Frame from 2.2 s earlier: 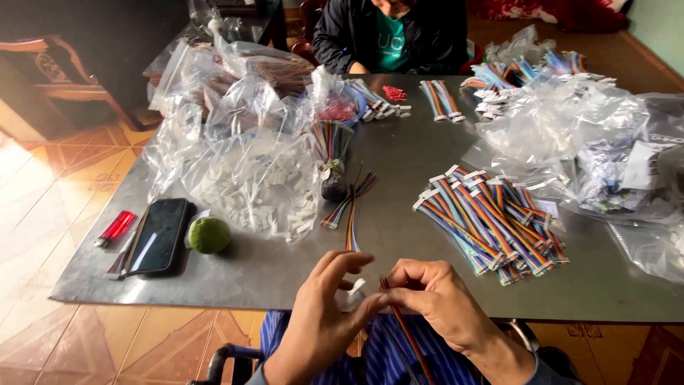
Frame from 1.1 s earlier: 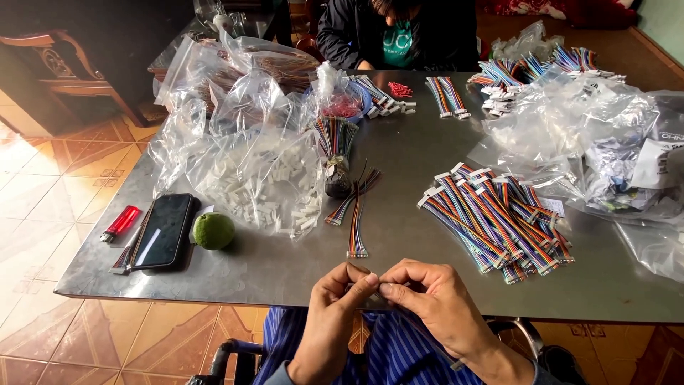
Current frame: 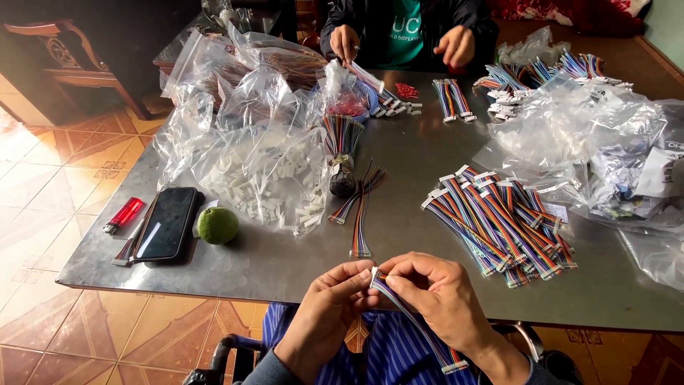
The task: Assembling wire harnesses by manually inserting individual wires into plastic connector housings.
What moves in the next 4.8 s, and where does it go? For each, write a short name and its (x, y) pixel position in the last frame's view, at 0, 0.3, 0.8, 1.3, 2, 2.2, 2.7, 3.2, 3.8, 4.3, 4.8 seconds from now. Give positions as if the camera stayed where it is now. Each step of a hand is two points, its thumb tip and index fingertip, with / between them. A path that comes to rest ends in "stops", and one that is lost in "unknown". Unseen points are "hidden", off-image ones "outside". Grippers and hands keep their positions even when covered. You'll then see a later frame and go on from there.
rainbow ribbon wire harness: (418, 319) (418, 320) (401, 300) (397, 293) (395, 295) (393, 292) (387, 288) (386, 277) (406, 315) (460, 235) hidden
rainbow ribbon wire harness: (359, 216) (359, 216) (359, 216) (359, 216) (359, 216) (359, 216) (359, 216) (359, 216) (359, 216) (357, 211) (372, 225)
white plastic connector housing: (374, 277) (374, 278) (379, 275) (375, 273) (373, 272) (373, 272) (374, 272) (371, 261) (370, 266) (432, 198) hidden
left hand: (369, 273)/(377, 269) (370, 274)/(378, 270) (378, 281)/(380, 269) (375, 279)/(375, 267) (372, 277)/(373, 267) (370, 273)/(374, 260) (375, 275)/(378, 280) (367, 257)/(373, 273) (367, 258)/(364, 278) (375, 275)/(364, 260) (352, 258)/(346, 239)
right hand: (391, 278)/(388, 289) (390, 277)/(390, 287) (394, 279)/(395, 292) (387, 275)/(383, 283) (380, 274)/(382, 290) (382, 275)/(382, 290) (382, 278)/(381, 289) (381, 279)/(381, 287) (375, 287)/(389, 300) (441, 211)/(451, 195) (407, 266)/(402, 273)

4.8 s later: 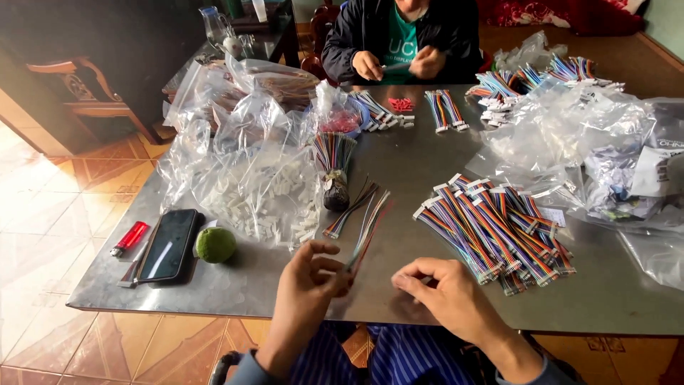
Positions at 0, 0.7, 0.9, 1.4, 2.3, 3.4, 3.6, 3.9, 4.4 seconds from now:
rainbow ribbon wire harness: (363, 241) (371, 273) (367, 284) (378, 282) (400, 301) (400, 350) (400, 352) (404, 361) (384, 310)
left hand: (344, 275)/(337, 256) (369, 307)/(351, 294) (362, 303)/(340, 290) (368, 309)/(346, 296) (385, 348)/(360, 331) (375, 303)/(374, 312) (381, 311)/(367, 322) (385, 319)/(369, 322) (370, 295)/(360, 310)
right hand: (397, 281)/(393, 288) (370, 302)/(375, 311) (380, 297)/(374, 300) (379, 301)/(379, 307) (384, 293)/(387, 295) (368, 313)/(380, 327) (366, 320)/(378, 331) (368, 331)/(388, 339) (369, 309)/(369, 315)

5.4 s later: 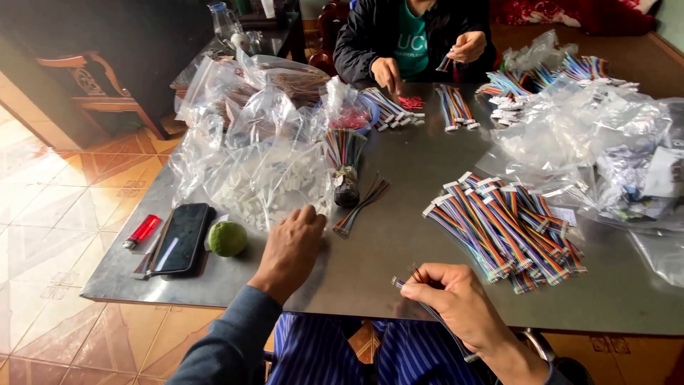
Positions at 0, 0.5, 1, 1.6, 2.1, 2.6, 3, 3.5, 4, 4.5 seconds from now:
white plastic connector housing: hidden (374, 284) (377, 285) (380, 288) (384, 293) (383, 289) (383, 286) (381, 284) (379, 284) (368, 270)
left hand: (304, 237)/(316, 238) (372, 284)/(376, 278) (373, 282)/(382, 271) (379, 287)/(385, 278) (379, 296)/(390, 280) (382, 292)/(387, 279) (380, 289)/(385, 275) (379, 288)/(385, 274) (376, 286)/(383, 272) (367, 274)/(376, 263)
right hand: (404, 287)/(419, 303) (397, 293)/(397, 305) (388, 295)/(387, 302) (395, 297)/(409, 311) (398, 300)/(421, 310) (397, 295)/(414, 314) (393, 297)/(403, 307) (394, 295)/(403, 303) (389, 290)/(405, 304) (390, 293)/(395, 306)

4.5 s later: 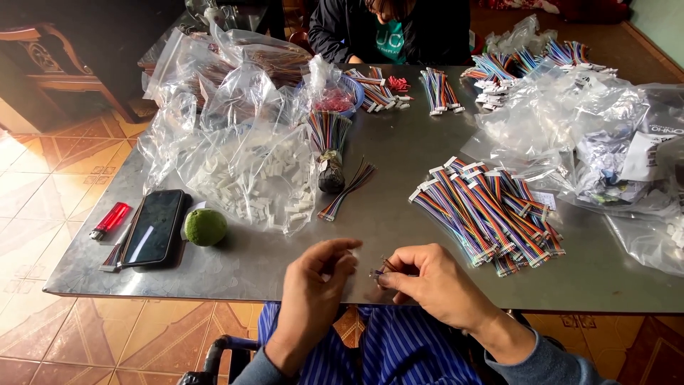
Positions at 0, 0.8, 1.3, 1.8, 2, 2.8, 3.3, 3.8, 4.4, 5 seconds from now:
rainbow ribbon wire harness: (413, 291) (389, 255) (393, 279) (398, 317) (398, 335) (409, 334) (423, 300) (419, 288) (414, 289) (414, 290)
white plastic connector housing: (354, 253) (350, 246) (350, 246) (350, 246) (350, 246) (350, 246) (357, 255) (363, 265) stops
left hand: (353, 258)/(362, 246) (391, 298)/(387, 306) (387, 321)/(379, 327) (387, 362)/(384, 363) (371, 293)/(372, 291) (385, 292)/(375, 300) (373, 270)/(362, 250) (367, 273)/(365, 273) (364, 269)/(364, 255) (362, 271)/(368, 261)
right hand: (376, 276)/(381, 289) (382, 271)/(372, 266) (377, 294)/(383, 293) (382, 282)/(387, 294) (370, 298)/(384, 310) (385, 303)/(402, 312) (393, 277)/(395, 285) (395, 271)/(398, 282) (388, 274)/(387, 285) (387, 274)/(389, 287)

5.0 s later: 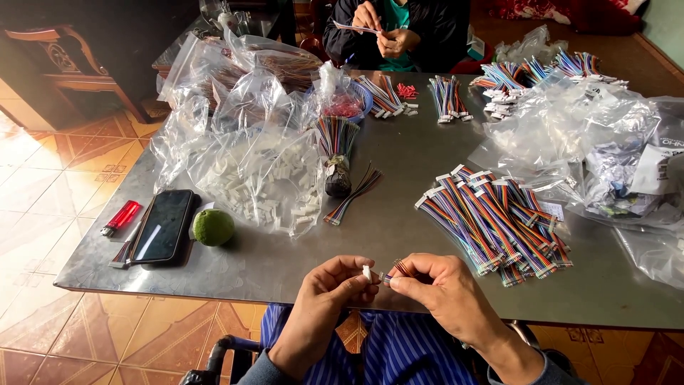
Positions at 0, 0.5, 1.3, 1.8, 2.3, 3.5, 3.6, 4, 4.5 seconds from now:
rainbow ribbon wire harness: (419, 297) (418, 292) (410, 299) (413, 298) (427, 307) (413, 289) (411, 288) (409, 290) (401, 293)
white plastic connector housing: (368, 273) (361, 270) (370, 272) (372, 273) (374, 272) (370, 265) (369, 264) (368, 263) (362, 254)
left hand: (367, 276)/(374, 266) (365, 273)/(361, 263) (367, 270)/(375, 263) (370, 271)/(376, 265) (371, 276)/(378, 263) (367, 270)/(373, 257) (365, 268)/(372, 256) (363, 267)/(371, 255) (364, 266)/(368, 246)
right hand: (392, 280)/(394, 293) (392, 275)/(394, 288) (382, 281)/(385, 292) (385, 280)/(396, 296) (380, 283)/(400, 296) (377, 276)/(383, 289) (376, 277)/(390, 285) (376, 275)/(381, 284) (373, 268)/(377, 276)

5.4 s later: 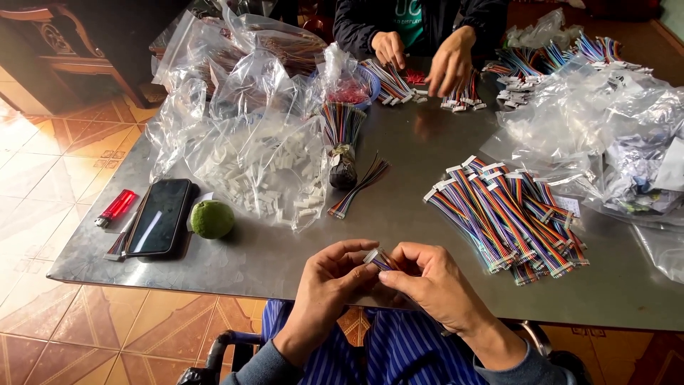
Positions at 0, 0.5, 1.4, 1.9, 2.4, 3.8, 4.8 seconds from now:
rainbow ribbon wire harness: (414, 296) (412, 300) (410, 294) (409, 299) (405, 288) (400, 282) (414, 303)
left hand: (374, 266)/(377, 246) (376, 270)/(380, 251) (371, 267)/(376, 249) (373, 269)/(378, 250) (366, 258)/(375, 249) (372, 258)/(376, 271) (376, 264)/(387, 255)
right hand: (381, 275)/(391, 284) (380, 278)/(391, 283) (378, 272)/(383, 281) (379, 273)/(390, 281) (378, 270)/(383, 277) (376, 266)/(377, 279) (384, 266)/(394, 283)

